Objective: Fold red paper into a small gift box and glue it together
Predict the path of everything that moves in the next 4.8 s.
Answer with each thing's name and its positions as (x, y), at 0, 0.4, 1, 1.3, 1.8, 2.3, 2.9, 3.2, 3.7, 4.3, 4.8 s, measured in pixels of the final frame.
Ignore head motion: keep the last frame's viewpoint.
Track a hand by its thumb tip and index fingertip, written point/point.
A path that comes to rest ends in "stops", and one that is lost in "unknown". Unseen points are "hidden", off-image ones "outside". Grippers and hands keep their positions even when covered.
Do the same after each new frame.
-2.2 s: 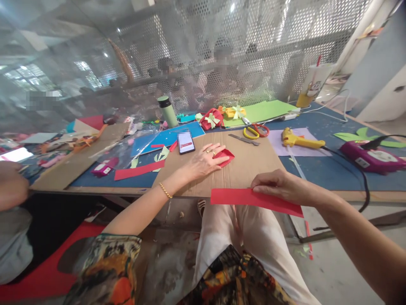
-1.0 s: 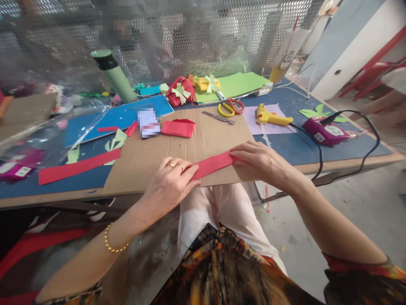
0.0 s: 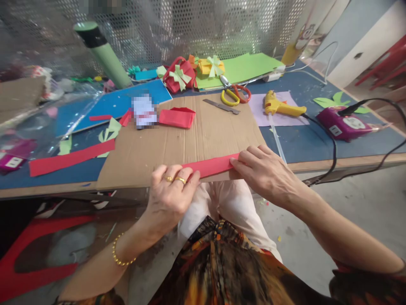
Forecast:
long red paper strip: (209, 167) (207, 165) (205, 130) (216, 116) (210, 159) (215, 166) (210, 164) stops
left hand: (194, 179)/(201, 175) (181, 174)/(187, 174) (169, 153)/(169, 153) (202, 153)/(199, 151) (201, 169)/(207, 160) (185, 175)/(191, 172) (178, 169)/(181, 173) (179, 165)/(178, 173) (179, 163)/(176, 170) (178, 163)/(174, 171) (172, 163)/(177, 156)
right hand: (237, 166)/(236, 171) (238, 167)/(235, 173) (234, 170)/(236, 119) (215, 143)/(208, 139) (216, 161)/(217, 163) (238, 165)/(235, 172) (238, 167)/(240, 173) (236, 163)/(240, 169) (238, 159)/(242, 165) (238, 160)/(239, 164) (244, 157)/(245, 162)

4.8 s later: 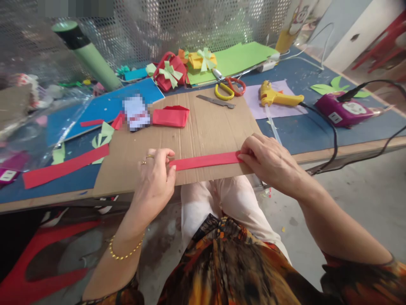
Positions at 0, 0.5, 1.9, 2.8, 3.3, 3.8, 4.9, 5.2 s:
left hand: (169, 164)/(173, 156) (176, 169)/(204, 158) (188, 175)/(214, 160) (178, 183)/(185, 165) (195, 175)/(197, 164) (187, 170)/(191, 172) (188, 156)/(190, 160) (181, 159)/(184, 164)
right hand: (242, 153)/(244, 157) (243, 154)/(245, 156) (227, 188)/(225, 162) (216, 188)/(209, 161) (216, 186)/(210, 163) (233, 164)/(232, 171) (226, 148)/(229, 152) (232, 145)/(233, 151)

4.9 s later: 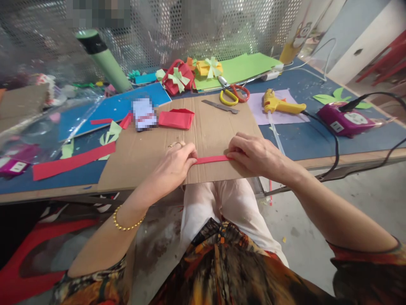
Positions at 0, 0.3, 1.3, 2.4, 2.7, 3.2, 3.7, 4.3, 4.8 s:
left hand: (191, 157)/(193, 161) (184, 159)/(187, 165) (204, 185)/(205, 158) (184, 186)/(176, 163) (217, 191)/(205, 153) (225, 189)/(210, 156) (218, 186)/(212, 156) (189, 190)/(171, 161) (221, 182)/(209, 154)
right hand: (229, 151)/(232, 156) (234, 149)/(235, 154) (205, 192)/(211, 157) (210, 183)/(211, 156) (212, 180)/(209, 156) (225, 177)/(223, 157) (211, 189)/(213, 160) (209, 183)/(211, 158) (217, 176)/(213, 158)

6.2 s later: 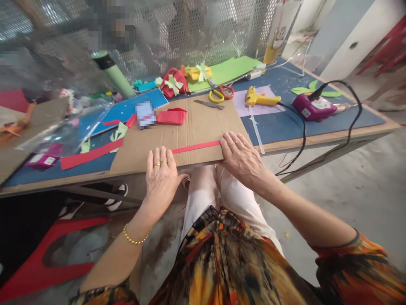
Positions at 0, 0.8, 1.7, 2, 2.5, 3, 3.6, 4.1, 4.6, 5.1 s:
long red paper strip: (197, 147) (210, 157) (209, 106) (206, 118) (208, 125) (211, 134) (189, 157) (190, 160) (191, 169) (189, 158)
yellow hot glue gun: (259, 99) (259, 99) (259, 99) (259, 99) (259, 99) (259, 99) (259, 99) (259, 99) (254, 100) (248, 86)
left hand: (182, 171)/(171, 148) (198, 164)/(204, 156) unknown
right hand: (221, 159)/(219, 140) (225, 158)/(219, 156) (191, 62)/(194, 80) (188, 97)/(190, 102) (187, 108)/(192, 114) (191, 109)/(199, 118) (270, 105)/(271, 115) (250, 76)/(248, 82) (254, 104)/(259, 101) (249, 99)/(247, 99)

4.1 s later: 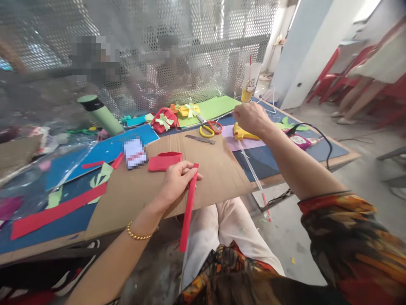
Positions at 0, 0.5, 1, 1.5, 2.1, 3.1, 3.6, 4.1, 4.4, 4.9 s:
long red paper strip: (190, 206) (192, 216) (189, 204) stops
yellow hot glue gun: (244, 134) (242, 135) (237, 127) (218, 155) stops
left hand: (201, 168)/(197, 172) (200, 180)/(202, 178) (196, 171)/(194, 175) (191, 168)/(188, 175) (191, 169)/(191, 175) stops
right hand: (237, 118)/(235, 121) (242, 138)/(246, 134) (238, 136)/(237, 136) (218, 165)/(219, 168) (215, 170)/(213, 171) stops

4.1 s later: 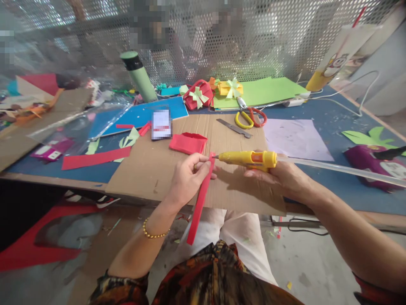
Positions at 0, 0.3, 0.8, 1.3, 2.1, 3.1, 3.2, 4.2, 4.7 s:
long red paper strip: (201, 199) (201, 199) (201, 199) (200, 198) (216, 195) (231, 161) (228, 159) (229, 162) (226, 164)
yellow hot glue gun: (249, 159) (248, 159) (252, 157) (260, 150) (291, 141) stops
left hand: (214, 162)/(212, 166) (214, 161)/(212, 166) (214, 162)/(211, 167) (212, 161)/(210, 165) (220, 170)/(217, 170) (196, 151)/(202, 141) (196, 152)/(202, 142) (198, 155)/(203, 143) (200, 154)/(202, 143)
right hand: (241, 171)/(235, 167) (240, 171)/(237, 168) (243, 170)/(235, 167) (253, 161)/(252, 162) (286, 160)/(279, 157) (211, 132)/(215, 138) (209, 133)/(212, 138) (209, 135)/(208, 139) (206, 137)/(204, 144)

